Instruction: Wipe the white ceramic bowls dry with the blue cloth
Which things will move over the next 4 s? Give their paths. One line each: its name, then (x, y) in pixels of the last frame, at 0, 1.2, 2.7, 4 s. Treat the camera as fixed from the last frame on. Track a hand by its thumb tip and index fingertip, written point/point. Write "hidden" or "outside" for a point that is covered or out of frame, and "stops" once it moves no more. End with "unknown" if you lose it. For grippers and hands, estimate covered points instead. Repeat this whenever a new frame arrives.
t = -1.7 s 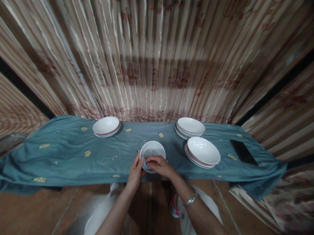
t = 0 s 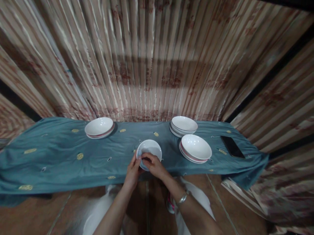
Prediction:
light blue cloth: (144, 163) (158, 156) (140, 162) (148, 165)
right hand: (143, 161)/(139, 159) (159, 160)/(153, 158) (141, 163)/(140, 165) (151, 171)/(148, 168)

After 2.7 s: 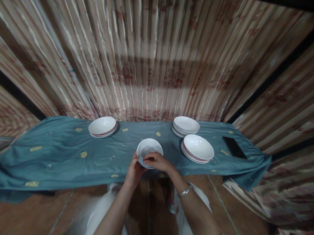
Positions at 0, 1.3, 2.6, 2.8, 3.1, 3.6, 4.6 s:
light blue cloth: (143, 161) (150, 164) (144, 143) (138, 152) (145, 162) (157, 147) (146, 154)
left hand: (142, 157)/(141, 148) (142, 154)/(140, 148) (145, 155)/(141, 148) (137, 152)/(143, 149) (142, 154)/(141, 148) (147, 156)/(142, 148) (139, 155)/(137, 149)
right hand: (143, 162)/(142, 164) (153, 170)/(150, 167) (146, 146)/(142, 144) (141, 155)/(139, 155) (147, 166)/(146, 166) (154, 156)/(149, 152) (145, 159)/(142, 155)

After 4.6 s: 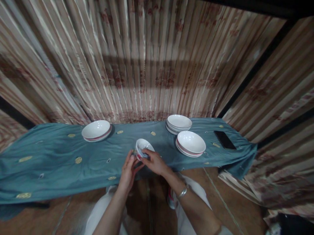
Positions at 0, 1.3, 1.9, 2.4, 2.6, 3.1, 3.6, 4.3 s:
light blue cloth: (142, 153) (154, 138) (135, 146) (139, 145) (146, 149) (131, 149) (148, 151) (149, 140)
white bowl with red flowers: (145, 150) (136, 149) (137, 155) (136, 154) (136, 153) (134, 155) (136, 155) (144, 157)
left hand: (135, 155)/(133, 150) (130, 151)/(128, 151) (133, 155)/(133, 152) (131, 155)/(131, 152) (128, 155)/(131, 154) (127, 155)/(131, 155) (125, 154)/(131, 154) (134, 155)/(137, 156)
right hand: (141, 158)/(138, 155) (156, 137)/(153, 136) (137, 155)/(131, 147) (141, 144)/(137, 137) (146, 140)/(141, 136) (132, 156)/(128, 145) (147, 142)/(143, 145) (148, 136)/(150, 144)

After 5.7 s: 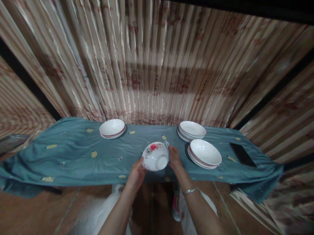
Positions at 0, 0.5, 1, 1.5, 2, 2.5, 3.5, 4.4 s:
light blue cloth: (168, 151) (165, 142) (155, 144) (148, 153) (156, 154) (142, 162) (153, 148) (148, 157)
white bowl with red flowers: (156, 157) (159, 158) (154, 161) (148, 161) (145, 153) (140, 152) (143, 152) (143, 153)
left hand: (144, 156)/(149, 155) (148, 159)/(151, 159) (147, 159)/(149, 158) (143, 158)/(145, 157) (135, 152)/(140, 148) (131, 153)/(136, 147) (138, 153)/(140, 151) (136, 153)/(140, 148)
right hand: (166, 143)/(167, 150) (166, 140)/(166, 147) (156, 143)/(153, 143) (150, 152)/(146, 145) (157, 151)/(157, 143) (144, 168)/(145, 154) (154, 148)/(151, 141) (150, 161)/(148, 148)

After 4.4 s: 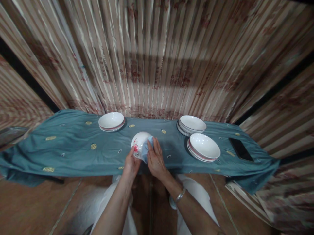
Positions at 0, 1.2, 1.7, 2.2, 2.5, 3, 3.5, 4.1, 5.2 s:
light blue cloth: (147, 149) (141, 149) (156, 137) (161, 143) (153, 154) (144, 160) (160, 153) (181, 148) (224, 146)
white bowl with red flowers: (142, 146) (146, 147) (149, 147) (146, 143) (143, 142) (144, 143) (148, 145) (165, 146) (209, 139)
left hand: (135, 146)/(140, 141) (140, 146)/(142, 145) (141, 145)/(143, 143) (135, 144)/(139, 138) (133, 143)/(137, 137) (139, 145)/(141, 147) (150, 152)/(151, 151) (169, 158)/(171, 158) (202, 148)/(194, 135)
right hand: (149, 153)/(147, 141) (143, 148)/(142, 135) (157, 134)/(152, 131) (158, 139)/(152, 138) (152, 145)/(147, 144) (142, 153)/(141, 152) (159, 149)/(157, 151) (180, 144)/(179, 149) (225, 142)/(222, 146)

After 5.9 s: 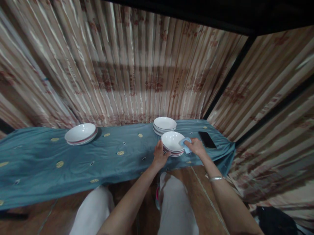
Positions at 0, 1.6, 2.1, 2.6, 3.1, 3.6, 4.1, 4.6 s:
light blue cloth: (185, 144) (95, 144) (94, 146) (98, 148) (140, 145) (125, 156) (123, 146) (134, 156)
white ceramic bowl: (80, 133) (79, 134) (80, 135) (80, 132) (121, 148) (128, 154) stops
right hand: (185, 141)/(187, 147) (89, 140)/(94, 131) (91, 142)/(95, 131) (95, 143)/(101, 131) (134, 142)/(135, 139) (130, 157)/(126, 150) (124, 155)/(120, 146) (137, 158)/(135, 162)

